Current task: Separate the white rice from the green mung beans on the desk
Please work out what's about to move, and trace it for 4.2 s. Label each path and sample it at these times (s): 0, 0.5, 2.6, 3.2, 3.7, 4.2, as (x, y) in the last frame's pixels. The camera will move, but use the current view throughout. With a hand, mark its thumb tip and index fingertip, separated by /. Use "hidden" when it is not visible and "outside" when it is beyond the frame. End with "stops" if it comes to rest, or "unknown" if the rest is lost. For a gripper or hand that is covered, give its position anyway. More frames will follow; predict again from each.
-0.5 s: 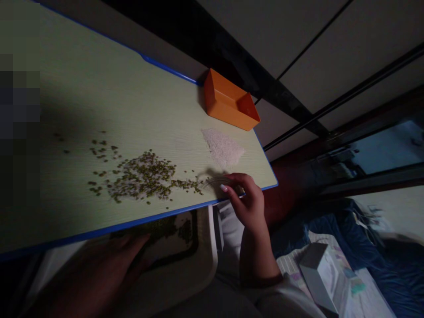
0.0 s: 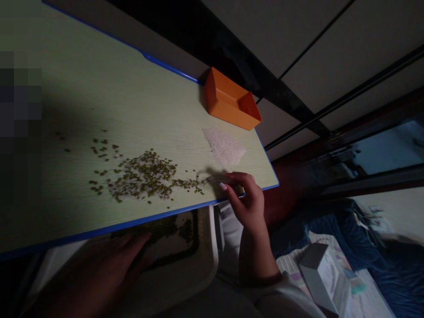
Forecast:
clear plastic spoon: (215, 180) (211, 178) (187, 188) (183, 201) (169, 198) (162, 193)
right hand: (224, 186)/(223, 180) (222, 184)/(221, 178) (202, 192)/(199, 184) (197, 202)/(195, 194) (191, 201)/(187, 196) (184, 195)/(177, 189)

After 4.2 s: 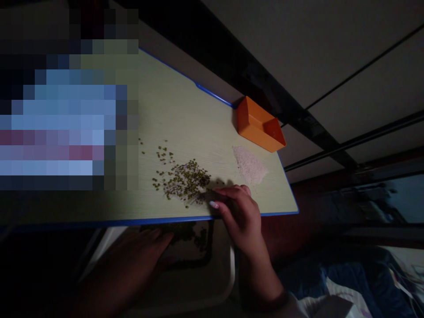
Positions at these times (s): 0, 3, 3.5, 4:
clear plastic spoon: (200, 197) (228, 173) (234, 193) (235, 201)
right hand: (216, 202)/(213, 196) (237, 178)/(235, 181) (245, 198)/(242, 198) (244, 205)/(245, 213)

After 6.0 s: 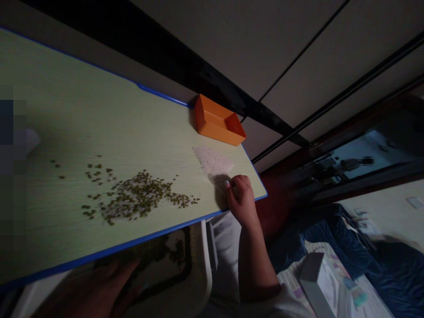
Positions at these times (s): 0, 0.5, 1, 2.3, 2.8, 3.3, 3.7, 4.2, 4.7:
clear plastic spoon: (219, 182) (207, 189) (204, 189) (203, 196) (204, 203) (202, 209) (203, 201) (204, 197) (206, 196)
right hand: (228, 185)/(229, 192) (220, 191)/(224, 199) (218, 192)/(222, 198) (217, 200)/(222, 206) (217, 205)/(221, 212) (215, 210)/(218, 217) (217, 205)/(220, 211) (217, 201)/(222, 208) (218, 199)/(223, 207)

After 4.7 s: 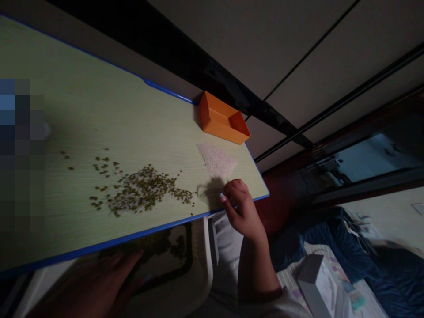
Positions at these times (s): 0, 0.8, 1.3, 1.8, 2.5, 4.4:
clear plastic spoon: (209, 193) (203, 193) (207, 196) (205, 200) (200, 197) (190, 190)
right hand: (221, 196)/(225, 204) (217, 196)/(222, 202) (220, 200)/(225, 206) (218, 203)/(223, 209) (214, 201)/(218, 205) (202, 194)/(205, 201)

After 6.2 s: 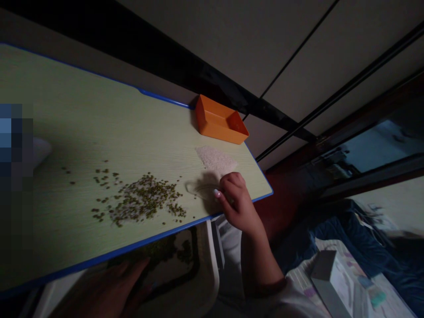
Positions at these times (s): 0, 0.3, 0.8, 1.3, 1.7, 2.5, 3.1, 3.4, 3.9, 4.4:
clear plastic spoon: (199, 188) (207, 196) (206, 193) (214, 176) (197, 171) (190, 200) (210, 191) (207, 198) (203, 211) (200, 207)
right hand: (216, 191)/(222, 199) (221, 199)/(227, 206) (220, 198)/(225, 205) (225, 181)/(227, 189) (207, 175)/(209, 181) (203, 198)/(207, 203) (225, 193)/(228, 199) (220, 201)/(225, 206) (218, 210)/(222, 217) (214, 207)/(218, 214)

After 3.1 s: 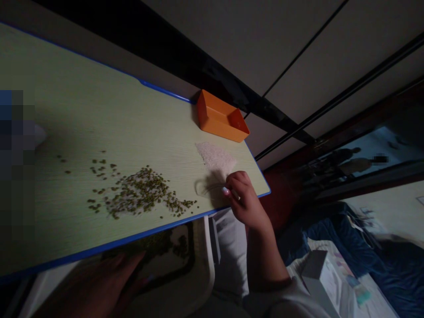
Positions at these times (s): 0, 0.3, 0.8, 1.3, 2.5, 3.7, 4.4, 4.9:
clear plastic spoon: (209, 187) (206, 194) (202, 207) (198, 202) (186, 212) (169, 216) (191, 198) (192, 202)
right hand: (223, 190)/(227, 196) (219, 197)/(223, 203) (216, 206)/(220, 213) (212, 203)/(216, 210) (201, 209)/(206, 215) (191, 213)/(196, 218) (206, 198)/(211, 206) (207, 202)/(212, 209)

